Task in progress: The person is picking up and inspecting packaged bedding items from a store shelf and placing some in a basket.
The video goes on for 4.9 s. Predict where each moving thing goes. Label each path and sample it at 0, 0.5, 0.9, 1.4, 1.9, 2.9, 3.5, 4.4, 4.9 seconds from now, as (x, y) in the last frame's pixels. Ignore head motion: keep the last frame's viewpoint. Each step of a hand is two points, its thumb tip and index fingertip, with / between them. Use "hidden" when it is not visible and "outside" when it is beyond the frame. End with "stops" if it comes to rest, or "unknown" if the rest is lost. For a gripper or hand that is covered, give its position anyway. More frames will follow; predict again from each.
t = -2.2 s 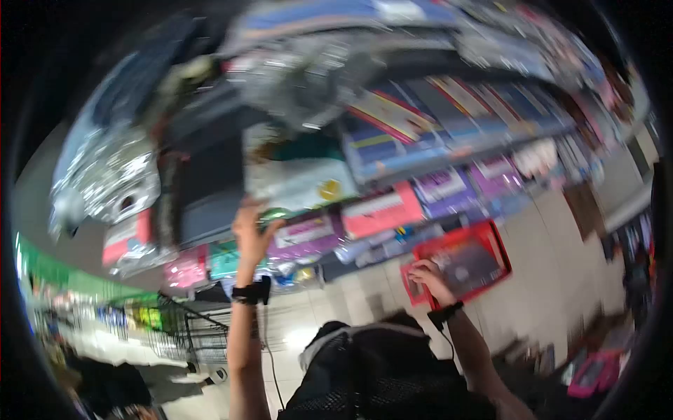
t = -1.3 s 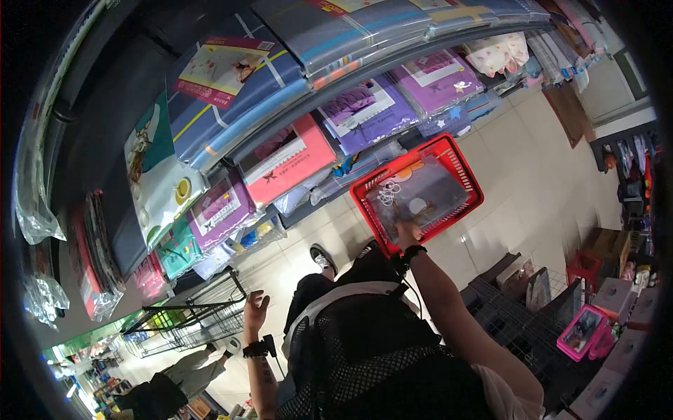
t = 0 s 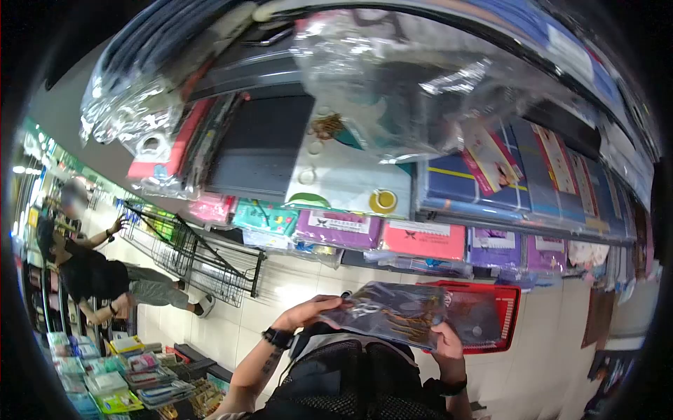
gray packaged curtain with yellow cartoon and rings: (389, 313) (247, 328) (298, 192) (347, 153) (355, 159) stops
gray packaged curtain with paw print and rings: (473, 317) (473, 317) (473, 317) (473, 317) (473, 317) (467, 320) (469, 319) (475, 336) (403, 314)
left hand: (339, 299)/(351, 304) (180, 370)/(200, 357) (228, 277)/(220, 235) (295, 220)/(273, 190) (308, 213)/(301, 196) (288, 304)/(277, 316) (295, 315)/(286, 319) (349, 300)/(351, 301) (351, 303)/(360, 299)
right hand: (430, 340)/(430, 330) (312, 301)/(297, 291) (375, 233)/(371, 204) (386, 244)/(399, 219) (430, 309)/(432, 305) (437, 333)/(435, 336) (442, 331)/(441, 333) (496, 341)/(496, 339) (428, 330)/(427, 323)

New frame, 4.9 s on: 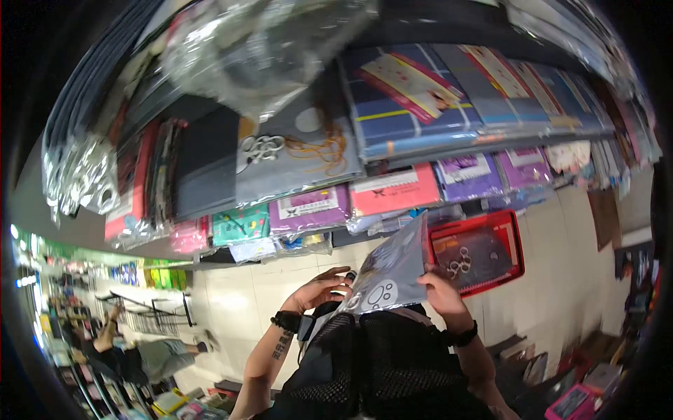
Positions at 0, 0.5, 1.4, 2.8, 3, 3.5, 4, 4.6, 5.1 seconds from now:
gray packaged curtain with paw print and rings: (391, 271) (312, 290) (263, 236) (292, 140) stops
gray packaged curtain with yellow cartoon and rings: (471, 259) (471, 259) (471, 259) (471, 259) (471, 259) (471, 259) (476, 255) (481, 247) (442, 256)
left hand: (341, 278)/(350, 271) (285, 326)/(292, 320) (260, 302)/(227, 264) (216, 164)/(222, 154) (216, 160)/(220, 152) (209, 161)/(214, 157) (208, 160)/(211, 159) (209, 162)/(213, 161) (221, 229)/(219, 231)
right hand: (423, 278)/(419, 272) (329, 272)/(329, 274) (337, 249)/(330, 234) (451, 292)/(452, 292) (458, 284)/(458, 285) (456, 271)/(455, 271) (449, 286)/(453, 272) (481, 260)/(480, 255) (473, 273)/(470, 257)

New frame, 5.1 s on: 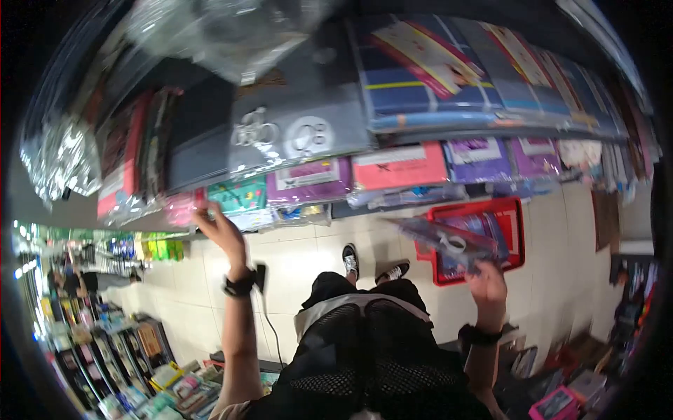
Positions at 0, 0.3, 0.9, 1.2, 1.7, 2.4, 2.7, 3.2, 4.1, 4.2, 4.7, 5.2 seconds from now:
gray packaged curtain with yellow cartoon and rings: (447, 241) (338, 256) (232, 260) (272, 170) (292, 117) (291, 100) stops
blue packaged quilt cover: (475, 229) (475, 229) (475, 229) (475, 229) (475, 229) (475, 229) (475, 229) (481, 243) (486, 240) (490, 240) (499, 269) (238, 302)
left hand: (212, 203)/(211, 205) (275, 281)/(297, 284) (239, 329)/(219, 309) (231, 251)/(204, 221) (245, 212)/(227, 191) (249, 174)/(226, 161) (267, 222)/(269, 238) (285, 279)/(275, 277) (300, 300)/(296, 298) (301, 300)/(297, 298) (330, 273)/(329, 265) (227, 300)/(245, 290)
right hand: (478, 264)/(476, 246) (361, 272)/(351, 258) (240, 302)/(237, 288) (308, 227)/(296, 200) (353, 180)/(368, 151) (391, 214)/(397, 208) (440, 270)/(444, 265) (445, 264)/(449, 260) (448, 253)/(451, 254) (457, 249)/(459, 245) (494, 276)/(491, 272) (312, 298)/(306, 289)

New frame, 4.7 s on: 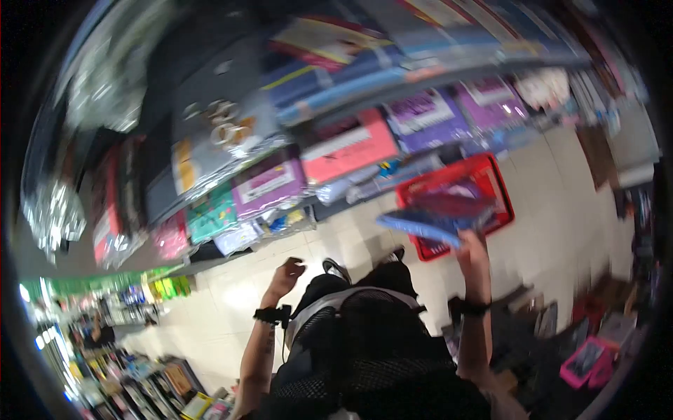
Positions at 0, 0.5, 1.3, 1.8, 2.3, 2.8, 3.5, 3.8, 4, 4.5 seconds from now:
blue packaged quilt cover: (436, 218) (199, 311) (143, 237) (142, 205) (147, 194) stops
lavender packaged bedding: (460, 192) (460, 192) (460, 192) (460, 192) (460, 192) (460, 192) (445, 201) stops
left hand: (297, 269)/(296, 262) (205, 315)/(220, 304) (146, 281)/(154, 269) (142, 238)/(161, 235) (153, 224)/(167, 224) (253, 274)/(259, 272) (271, 302)/(272, 302) (275, 307)/(276, 307) (279, 311)/(279, 312) (281, 311)/(282, 311)
right hand: (455, 228)/(450, 225) (262, 294)/(258, 287) (170, 254)/(172, 244) (171, 229)/(166, 226) (316, 238)/(314, 238) (422, 229)/(424, 230) (430, 225)/(433, 230) (427, 224)/(429, 229) (422, 221)/(426, 228) (425, 227)/(428, 228)

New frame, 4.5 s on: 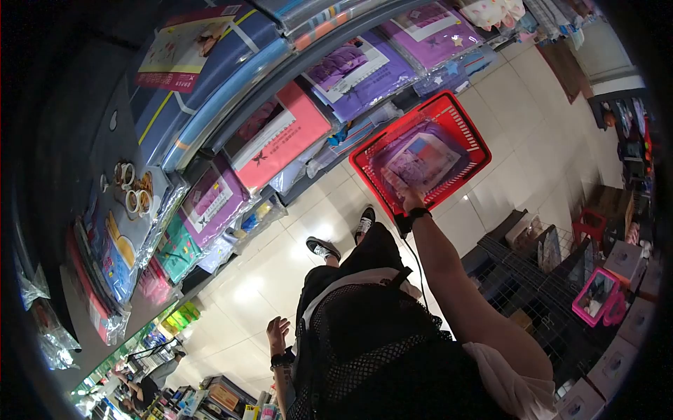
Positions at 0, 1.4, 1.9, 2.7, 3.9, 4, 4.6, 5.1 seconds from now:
lavender packaged bedding: (421, 162) (414, 156) (324, 253) (216, 346) (112, 245) (111, 248) (108, 279) (100, 251)
left hand: (277, 318)/(279, 316) (270, 308)/(272, 307) (261, 271)/(282, 271) (256, 377)/(253, 355) (114, 304)/(110, 300) (116, 302)/(114, 302) (105, 297)/(91, 295) (114, 286)/(99, 281)
right hand: (403, 195)/(406, 195) (412, 166)/(415, 154) (375, 281)/(370, 262) (228, 357)/(224, 345) (111, 236)/(115, 215) (110, 244)/(108, 217) (189, 328)/(179, 317) (376, 240)/(378, 238)

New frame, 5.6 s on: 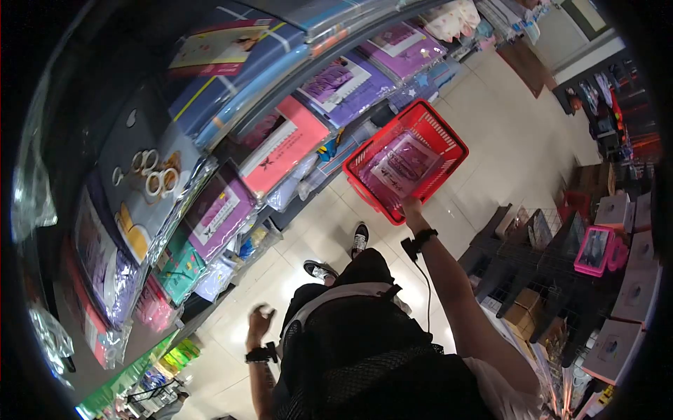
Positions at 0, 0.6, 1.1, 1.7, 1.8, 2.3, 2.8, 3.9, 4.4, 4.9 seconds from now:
pinkish-purple packaged bedding: (402, 168) (402, 168) (403, 163) (401, 162) (401, 163) (397, 160) (394, 158) (408, 166) (412, 177) (339, 251)
left hand: (269, 311)/(261, 305) (281, 336)/(279, 334) (294, 341)/(291, 339) (299, 336)/(296, 335) (301, 334)/(298, 333) (313, 331)/(312, 330) (308, 325)/(306, 324) (304, 325)/(302, 324) (288, 278)/(284, 273) (291, 282)/(302, 278)
right hand: (398, 199)/(400, 198) (387, 208)/(389, 204) (395, 205)/(390, 193) (387, 203)/(387, 194) (390, 195)/(388, 193) (385, 186)/(380, 185) (381, 194)/(377, 176) (405, 187)/(404, 185) (436, 171)/(434, 167) (372, 269)/(367, 242)

